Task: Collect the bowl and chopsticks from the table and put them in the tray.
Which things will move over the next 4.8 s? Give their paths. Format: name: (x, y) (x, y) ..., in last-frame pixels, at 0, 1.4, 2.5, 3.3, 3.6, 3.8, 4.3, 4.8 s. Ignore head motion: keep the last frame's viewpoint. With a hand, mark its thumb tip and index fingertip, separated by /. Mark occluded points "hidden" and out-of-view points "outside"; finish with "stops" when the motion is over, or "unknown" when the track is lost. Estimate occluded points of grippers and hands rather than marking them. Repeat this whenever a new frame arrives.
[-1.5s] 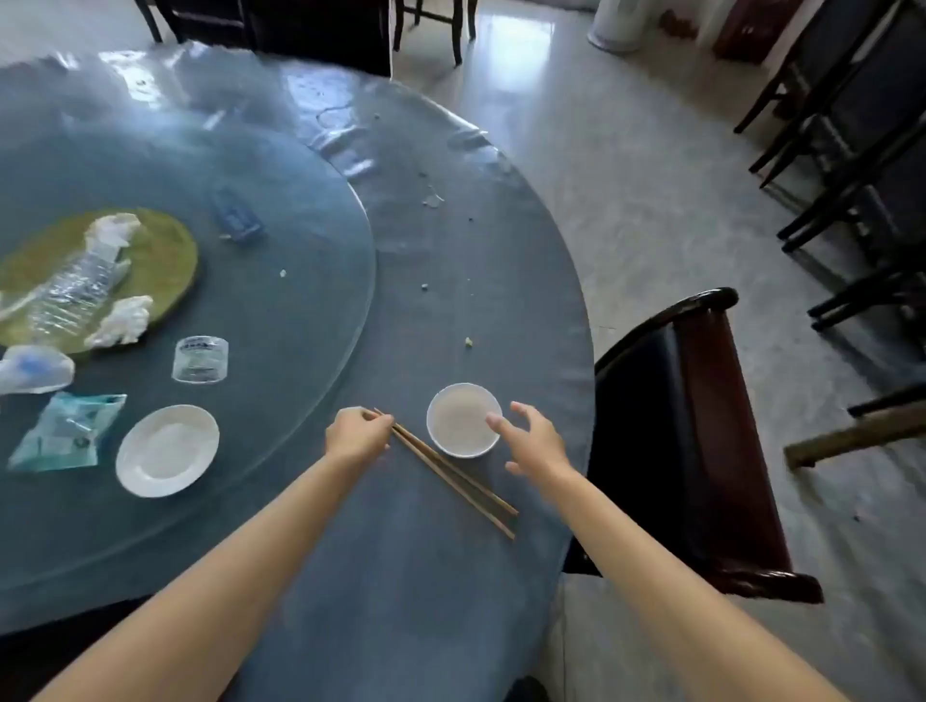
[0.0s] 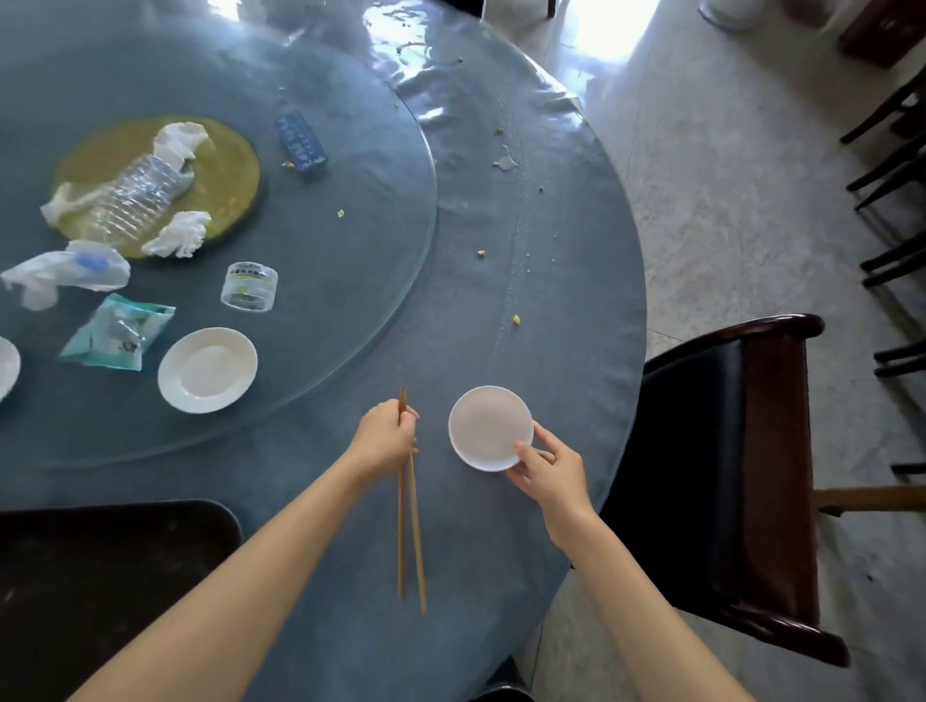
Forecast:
small white bowl: (491, 428) outside hidden outside outside outside outside outside
wooden chopsticks: (409, 499) outside hidden outside outside outside outside outside
right hand: (517, 444)/(523, 419) outside unknown

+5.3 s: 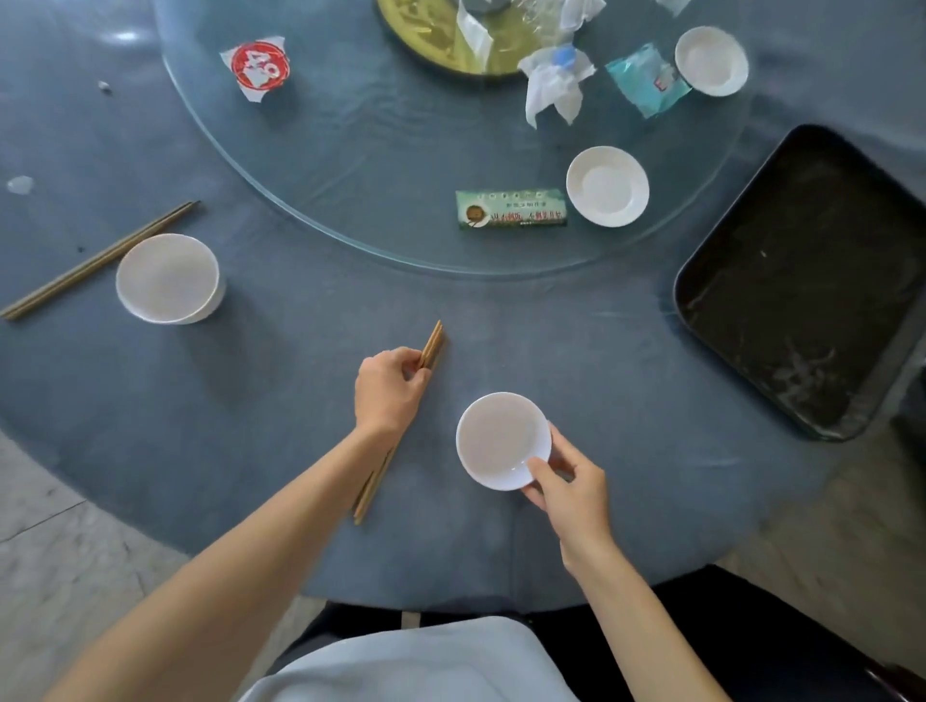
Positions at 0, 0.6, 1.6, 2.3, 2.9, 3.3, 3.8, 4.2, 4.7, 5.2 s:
small white bowl: (503, 440) (501, 440) (344, 373) (160, 272) (170, 277) (167, 276) (159, 328) (214, 486) outside outside
small white bowl: (503, 444) (501, 444) (342, 377) (159, 277) hidden hidden hidden hidden outside outside
small white bowl: (169, 279) (169, 279) (169, 279) (169, 279) hidden hidden hidden (218, 486) outside outside
wooden chopsticks: (398, 423) (400, 424) (194, 361) (111, 226) (99, 269) (96, 256) (50, 303) (61, 446) outside outside
wooden chopsticks: (401, 423) (401, 426) (223, 366) hidden hidden hidden hidden hidden hidden hidden
wooden chopsticks: (98, 261) (98, 261) (98, 261) (143, 237) (121, 279) (116, 267) (85, 310) hidden hidden hidden
left hand: (423, 375)/(427, 366) (412, 401)/(401, 395) (209, 327)/(237, 320) (102, 233)/(99, 239) (121, 251)/(121, 241) (124, 238)/(112, 241) (82, 259)/(84, 265) (96, 390)/(103, 398) outside outside
right hand: (532, 462)/(539, 424) (534, 447)/(531, 423) (358, 403)/(366, 375) (181, 301)/(175, 281) (175, 291)/(198, 280) (171, 297)/(192, 271) (167, 364)/(185, 329) (202, 540)/(231, 496) outside outside

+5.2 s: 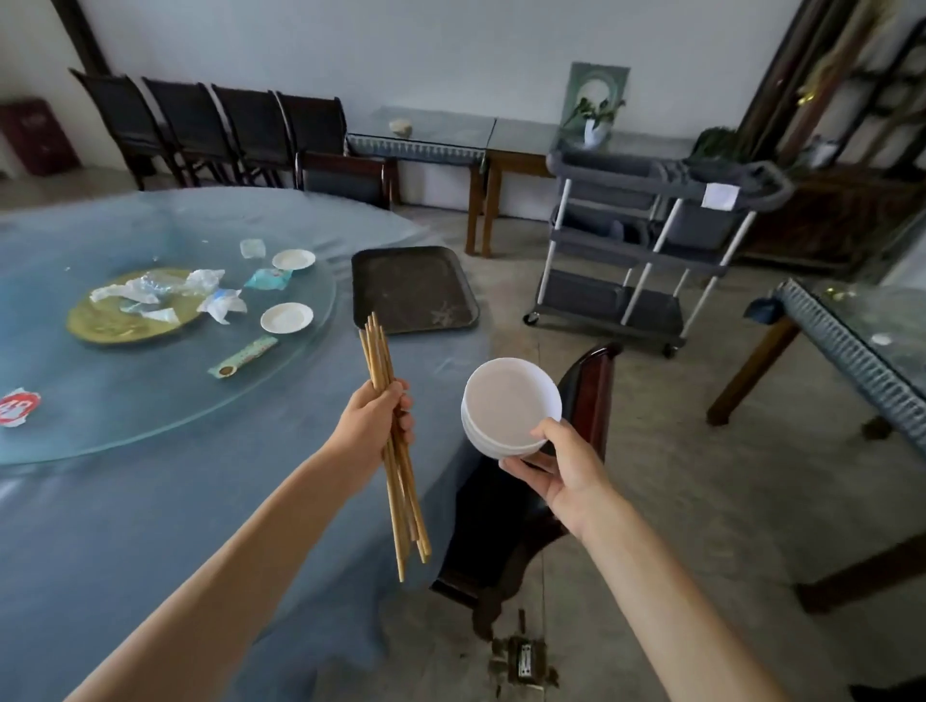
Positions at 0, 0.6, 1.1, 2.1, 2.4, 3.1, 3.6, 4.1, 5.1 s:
small white bowl: (512, 404) (608, 280) (660, 232) (513, 216) (463, 237) (396, 273) (383, 292) stops
small white bowl: (509, 415) (608, 288) (662, 238) (516, 218) (468, 239) (402, 272) (386, 291) stops
small white bowl: (506, 423) (597, 301) (647, 252) (511, 231) (465, 250) (403, 281) (389, 298) stops
wooden chopsticks: (394, 443) (494, 342) (566, 289) (486, 286) (464, 298) (435, 343) (413, 366) (408, 368) (418, 258)
left hand: (397, 388)/(408, 390) (506, 284)/(514, 287) (581, 237)/(588, 237) (477, 243)/(481, 241) (447, 260)/(450, 257) (411, 315)/(410, 313) (386, 342)/(386, 338) (381, 343)/(381, 340) (427, 227)/(419, 232)
right hand: (529, 436)/(522, 420) (621, 310)/(612, 307) (667, 255)/(656, 256) (525, 225)/(515, 231) (478, 242)/(468, 250) (410, 269)/(397, 277) (396, 289)/(381, 294) (390, 287)/(383, 295) (420, 236)/(422, 241)

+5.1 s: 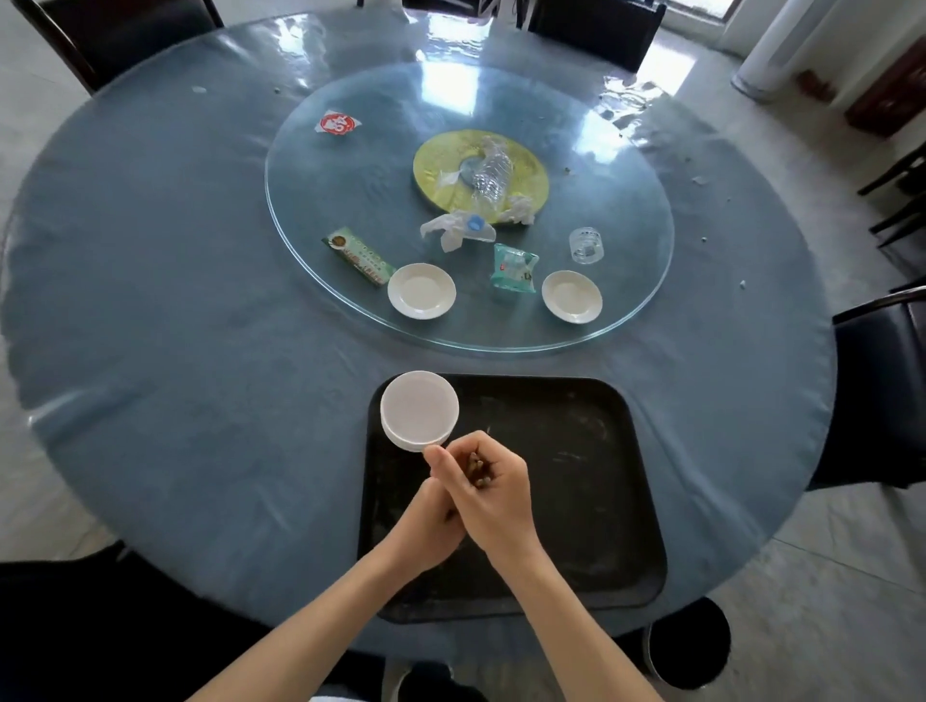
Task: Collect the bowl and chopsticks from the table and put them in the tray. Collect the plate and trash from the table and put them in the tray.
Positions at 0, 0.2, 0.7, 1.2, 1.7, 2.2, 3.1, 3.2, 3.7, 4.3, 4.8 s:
wooden chopsticks: (476, 472) (479, 477) (488, 495) (478, 491) (467, 494) stops
small white plate: (572, 297) (572, 297) (572, 297) (572, 297) (572, 297) (572, 297) (572, 297) (572, 297) (572, 297) (572, 291) (523, 270)
left hand: (498, 481)/(508, 465) (508, 474)/(516, 464) (492, 528)/(507, 507) (490, 499)/(481, 493) (473, 504)/(445, 478) (463, 509)/(447, 479) (469, 366)/(463, 331) (442, 319)/(433, 294) (392, 301)/(382, 298) (389, 302)/(388, 301) (377, 299)/(386, 300)
right hand: (430, 450)/(438, 459) (433, 451)/(447, 481) (472, 451)/(480, 507) (483, 479)/(485, 469) (481, 483)/(485, 470) (473, 503)/(481, 479) (528, 383)/(545, 359) (538, 357)/(556, 337) (581, 321)/(585, 322) (581, 312)/(586, 312) (541, 289)/(544, 286)

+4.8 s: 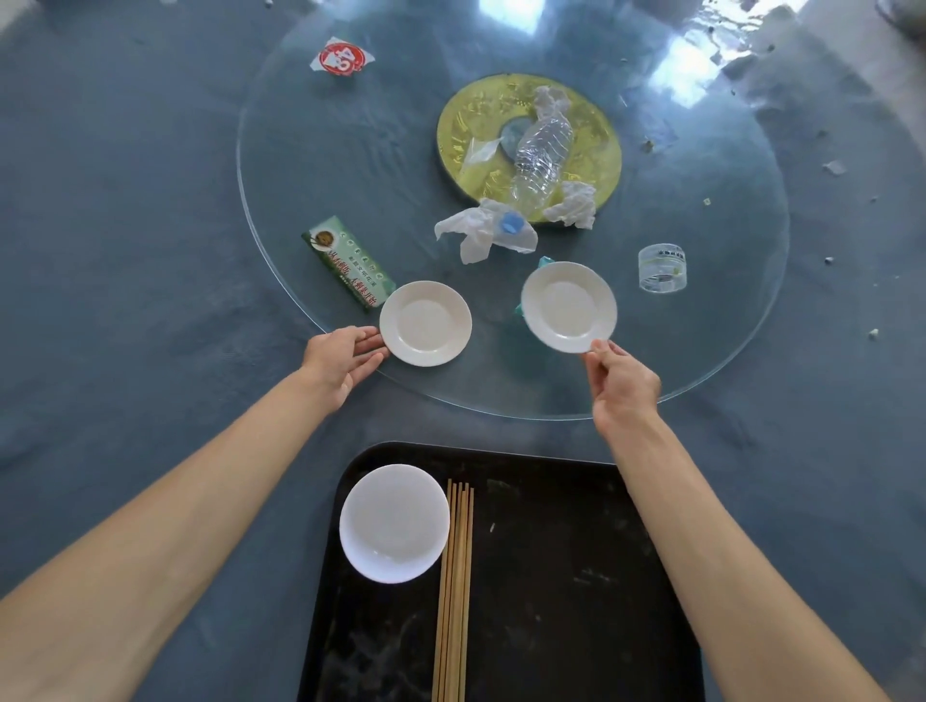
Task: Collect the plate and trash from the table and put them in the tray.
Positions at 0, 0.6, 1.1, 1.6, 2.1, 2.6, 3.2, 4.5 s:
small white plate: (569, 307) (438, 319) (427, 318) (432, 327) (412, 384) (389, 666) (382, 655) hidden
small white plate: (425, 323) (425, 323) (425, 325) (430, 329) (406, 400) (383, 700) (375, 688) hidden
left hand: (363, 334)/(376, 333) (361, 335)/(379, 336) (386, 330)/(383, 325) (391, 342)/(387, 331) (335, 428)/(338, 398) outside outside (470, 254)/(475, 204)
right hand: (590, 344)/(596, 341) (474, 337)/(475, 334) (461, 338)/(466, 335) (464, 350)/(469, 344) (463, 428)/(472, 414) outside (429, 698)/(439, 680) (541, 332)/(546, 285)

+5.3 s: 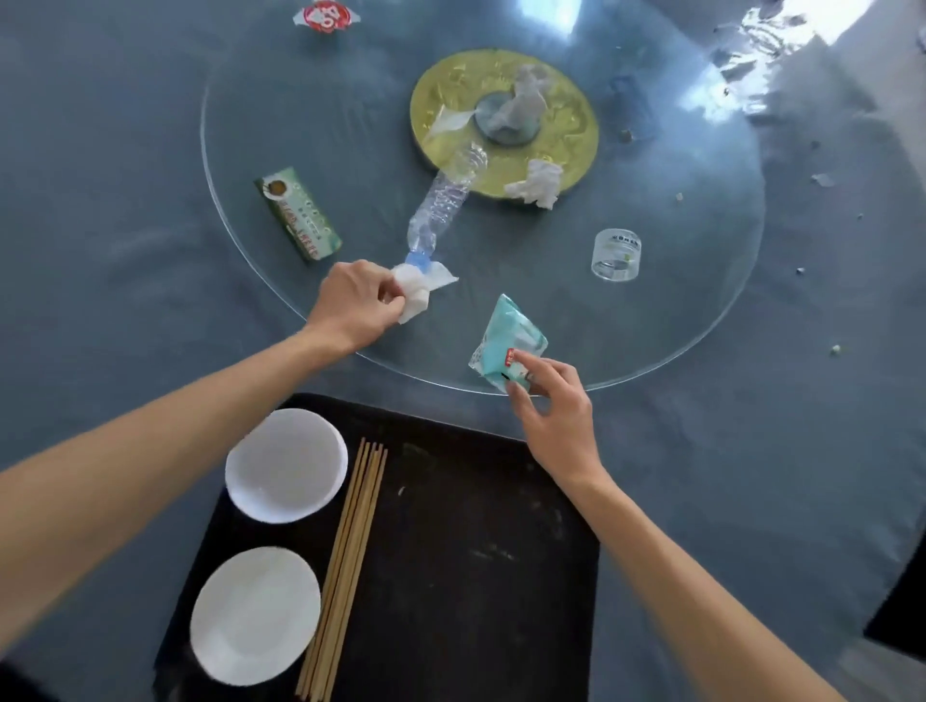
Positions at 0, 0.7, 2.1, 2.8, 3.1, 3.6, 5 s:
crumpled white tissue: (418, 287) (458, 500) stops
teal plastic wrapper: (508, 344) (535, 518) (540, 530) stops
clear plastic bottle with blue cap: (444, 204) (410, 244) stops
crumpled white tissue: (537, 184) (537, 184) (523, 199) (423, 503) (421, 511) stops
clear plastic label: (616, 255) (616, 255) (608, 301) (491, 529) stops
small white tissue scrap: (450, 120) (450, 120) (450, 120) (450, 120) (450, 120) (450, 120) (396, 521)
twisted white tissue: (521, 100) (521, 100) (521, 100) (521, 100) (521, 100) (521, 100) (542, 507)
left hand: (399, 303)/(393, 310) (435, 568)/(441, 555) (524, 219)/(531, 219) (441, 544)/(442, 509) (474, 401)/(451, 368) (463, 133)/(472, 86) (406, 540)/(393, 507)
right hand: (511, 391)/(512, 358) (539, 576)/(531, 541) (604, 309)/(605, 282) (471, 580)/(474, 502) (505, 432)/(507, 374) (514, 127)/(510, 88) (546, 568)/(540, 529)

